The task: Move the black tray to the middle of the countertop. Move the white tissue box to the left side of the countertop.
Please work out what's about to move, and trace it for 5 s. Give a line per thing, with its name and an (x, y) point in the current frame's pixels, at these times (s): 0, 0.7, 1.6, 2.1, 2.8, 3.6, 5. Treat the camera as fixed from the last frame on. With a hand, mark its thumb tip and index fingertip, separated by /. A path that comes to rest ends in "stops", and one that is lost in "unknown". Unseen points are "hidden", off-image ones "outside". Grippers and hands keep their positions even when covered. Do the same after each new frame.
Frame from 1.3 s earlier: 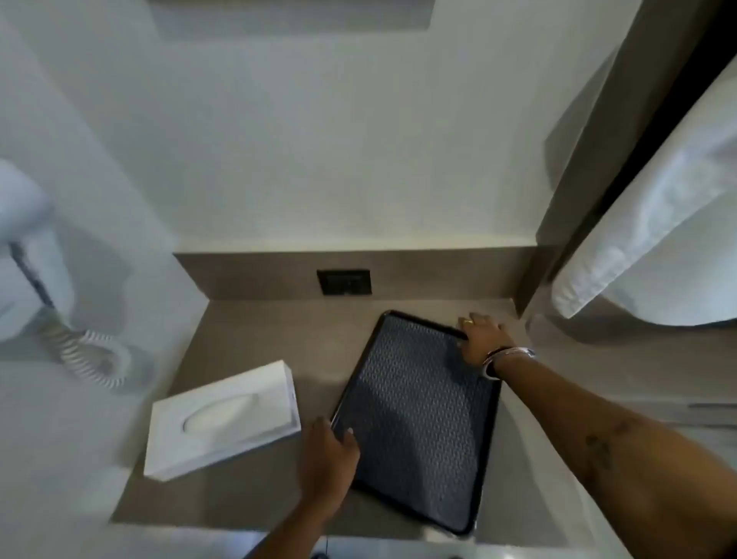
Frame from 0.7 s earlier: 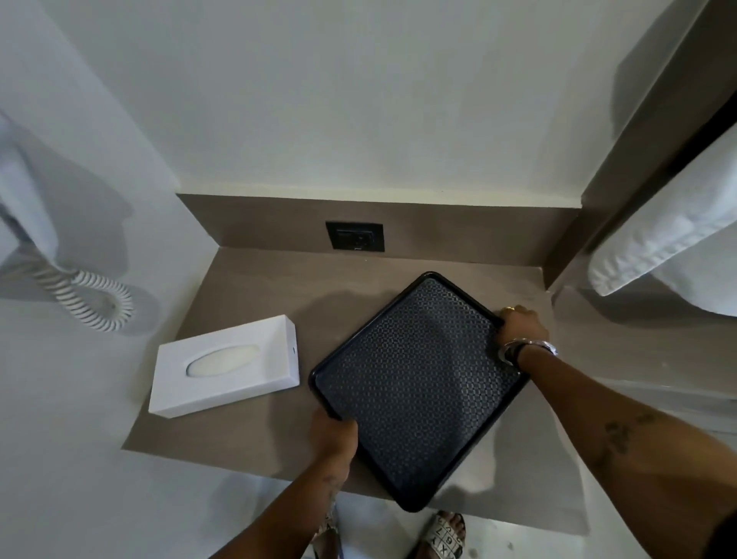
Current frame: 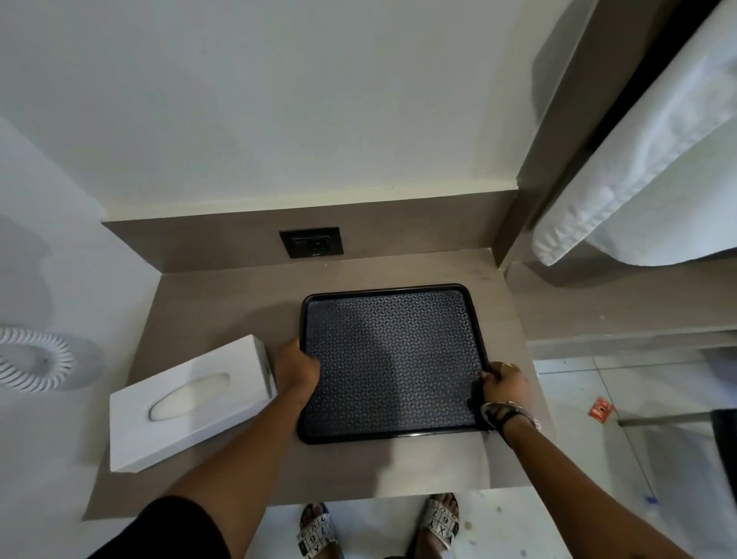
black rectangular tray: (391, 361) (395, 361) (389, 318) (388, 311) stops
white tissue box: (191, 401) (191, 401) (191, 401) (191, 401) (195, 393) (188, 368) (164, 339)
left hand: (305, 361)/(313, 363) (385, 449)/(361, 399) (375, 417)/(351, 368) (371, 402)/(351, 356) (245, 410)/(220, 341) (204, 399)/(160, 336) (201, 376)/(171, 332)
right hand: (489, 377)/(485, 374) (429, 444)/(449, 400) (402, 410)/(423, 371) (402, 395)/(422, 356) (289, 478)/(296, 416) (261, 470)/(281, 406) (269, 462)/(284, 407)

